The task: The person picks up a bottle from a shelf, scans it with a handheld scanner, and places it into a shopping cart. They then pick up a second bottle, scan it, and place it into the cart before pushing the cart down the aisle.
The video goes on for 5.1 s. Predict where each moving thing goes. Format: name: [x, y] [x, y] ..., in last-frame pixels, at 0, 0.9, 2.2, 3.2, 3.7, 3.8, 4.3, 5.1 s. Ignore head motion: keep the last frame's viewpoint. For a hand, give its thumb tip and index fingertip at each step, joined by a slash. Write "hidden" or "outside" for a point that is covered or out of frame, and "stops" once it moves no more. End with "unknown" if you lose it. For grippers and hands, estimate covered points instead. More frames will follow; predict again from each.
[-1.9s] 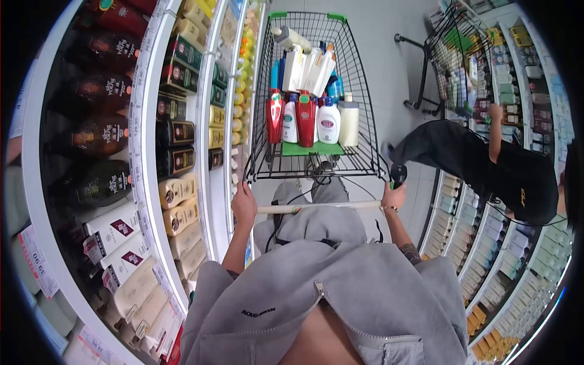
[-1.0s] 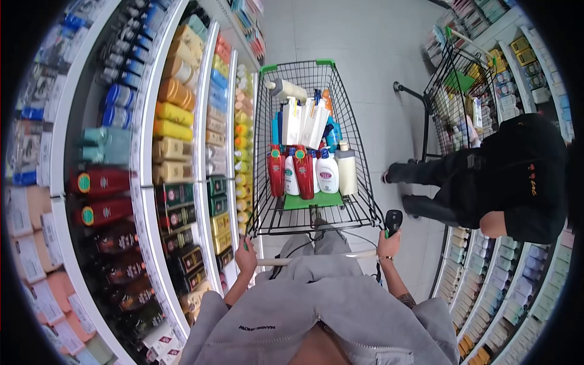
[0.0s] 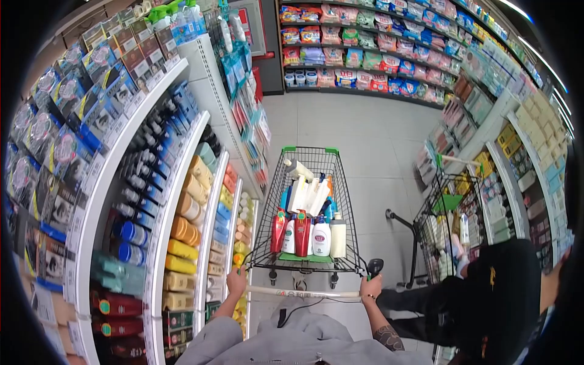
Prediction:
wire shopping cart with green trim: [305, 217] [314, 145] [333, 99] [327, 80] [331, 74] [331, 72] [332, 70] [324, 77]
black handheld barcode scanner: [375, 267] [376, 188] [379, 126] [374, 101] [373, 95] [373, 93] [371, 90] [344, 86]
left hand: [243, 267]/[240, 274] [264, 184]/[260, 192] [297, 128]/[295, 134] [303, 98]/[300, 101] [305, 86]/[302, 89] [306, 84]/[303, 87] [307, 75]/[305, 79] [257, 102]/[255, 105]
right hand: [366, 277]/[378, 274] [369, 195]/[378, 197] [376, 132]/[383, 131] [371, 105]/[377, 105] [370, 99]/[376, 98] [369, 96]/[375, 96] [367, 93]/[375, 92] [337, 87]/[341, 90]

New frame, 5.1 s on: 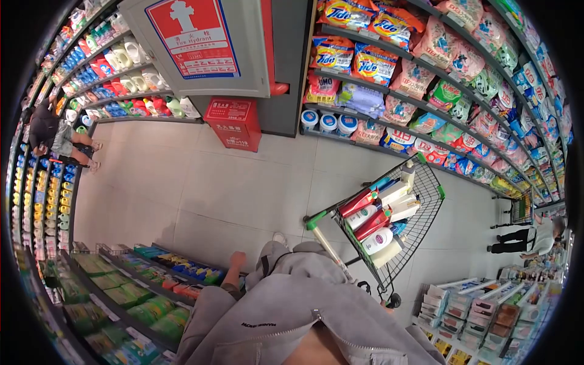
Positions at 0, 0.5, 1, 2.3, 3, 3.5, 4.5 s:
wire shopping cart with green trim: [379, 219] [371, 210] [377, 205] [415, 164] [432, 171] [443, 193] [455, 233]
black handheld barcode scanner: [394, 300] [368, 295] [360, 289] [351, 223] [365, 183] [379, 179] [414, 192]
left hand: [246, 255]/[243, 257] [293, 183]/[291, 180] [330, 155]/[329, 152] [392, 110]/[390, 109] [425, 122]/[422, 121] [445, 143]/[443, 142] [465, 189]/[463, 188]
right hand: [383, 301]/[386, 306] [360, 289]/[360, 300] [353, 283]/[352, 295] [348, 209]/[335, 225] [366, 171]/[355, 179] [384, 168]/[371, 176] [418, 184]/[408, 186]

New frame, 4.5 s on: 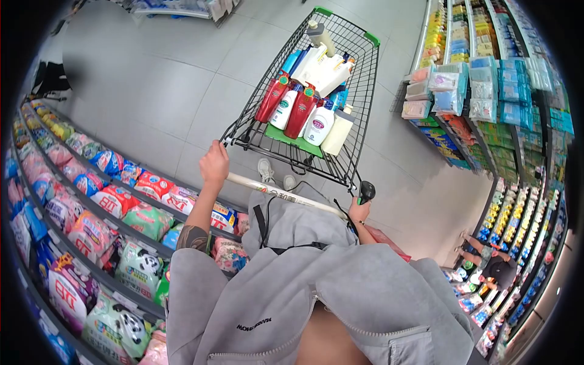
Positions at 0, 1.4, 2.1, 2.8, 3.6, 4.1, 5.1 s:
wire shopping cart with green trim: [308, 100] [398, 55] [404, 39] [412, 24] [412, 6] outside outside
black handheld barcode scanner: [366, 192] [426, 112] [433, 96] [440, 70] [438, 40] [435, 28] [433, 16]
left hand: [222, 144]/[217, 146] [330, 46]/[323, 52] [356, 26]/[350, 31] [377, 14]/[373, 16] outside outside outside
right hand: [356, 196]/[366, 198] [421, 114]/[427, 120] [430, 94]/[432, 101] [437, 68]/[441, 75] [435, 37]/[439, 43] [432, 26]/[436, 31] [431, 14]/[433, 18]

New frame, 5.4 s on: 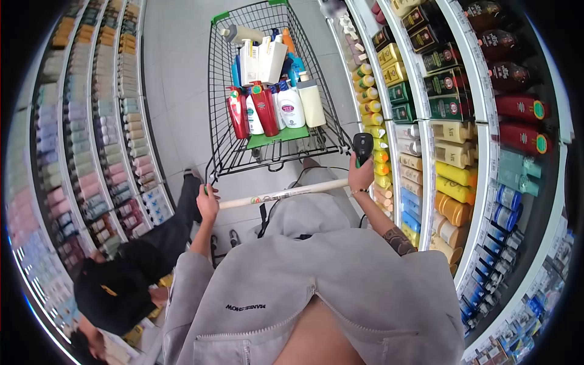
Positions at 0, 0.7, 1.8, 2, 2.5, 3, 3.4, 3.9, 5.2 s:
wire shopping cart with green trim: [270, 95] [252, 23] outside outside outside outside outside outside outside
black handheld barcode scanner: [362, 146] [337, 39] outside outside outside outside outside outside outside
left hand: [209, 186]/[212, 191] [192, 102]/[195, 108] [192, 21]/[195, 30] [199, 10]/[203, 18] outside outside outside outside outside
right hand: [353, 156]/[366, 157] [330, 47]/[346, 46] outside outside outside outside outside outside outside

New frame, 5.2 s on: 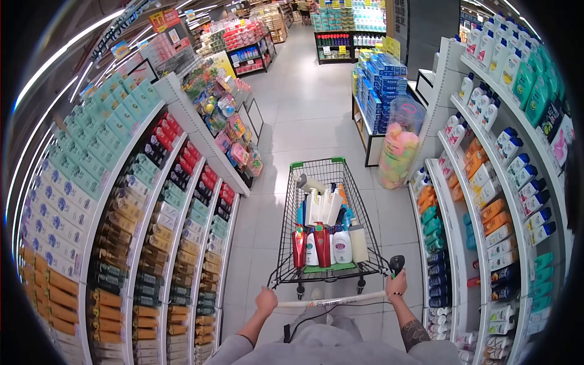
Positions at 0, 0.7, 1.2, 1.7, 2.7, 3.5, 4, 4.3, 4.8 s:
wire shopping cart with green trim: [325, 228] [319, 170] [324, 143] [328, 124] [319, 105] [306, 98] [310, 97] [310, 95] [306, 99]
black handheld barcode scanner: [396, 265] [393, 196] [387, 163] [382, 142] [358, 126] [328, 126] [321, 124] [317, 122] [301, 128]
left hand: [271, 289]/[266, 291] [284, 227]/[280, 231] [291, 189]/[289, 196] [295, 162]/[295, 168] [277, 126]/[276, 129] [264, 109]/[263, 110] [264, 106]/[263, 106] stops
right hand: [391, 277]/[402, 269] [389, 206]/[399, 200] [385, 170]/[393, 166] [380, 147]/[387, 144] [353, 131]/[361, 130] [321, 129]/[329, 130] [311, 125]/[320, 127] [306, 124]/[315, 125] [291, 128]/[299, 131]

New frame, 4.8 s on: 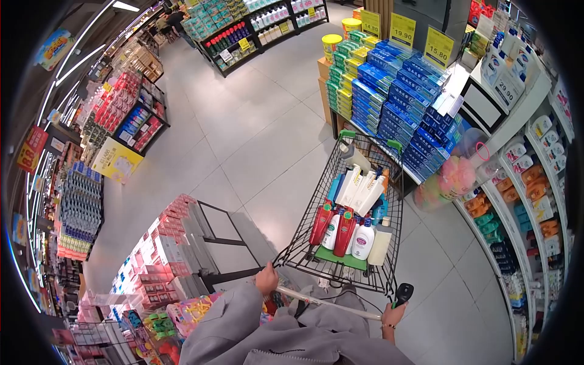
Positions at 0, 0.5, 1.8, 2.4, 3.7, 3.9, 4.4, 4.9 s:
wire shopping cart with green trim: [351, 217] [359, 230] [391, 255] [416, 261] [463, 268] [465, 271] [479, 269] [492, 275]
black handheld barcode scanner: [403, 293] [397, 314] [401, 345] [416, 346] [435, 352] [435, 351] [442, 349] [449, 348]
left hand: [274, 270]/[270, 267] [279, 266]/[275, 262] [315, 275]/[313, 269] [339, 279]/[337, 272] [395, 262]/[395, 255] [402, 258]/[403, 251] [433, 246]/[434, 241] [465, 243]/[466, 238]
right hand: [391, 305]/[405, 299] [384, 323]/[399, 322] [390, 348]/[400, 351] [404, 350]/[413, 352] [426, 352]/[433, 357] [427, 352]/[431, 357] [435, 347]/[436, 354] [445, 344]/[445, 352]

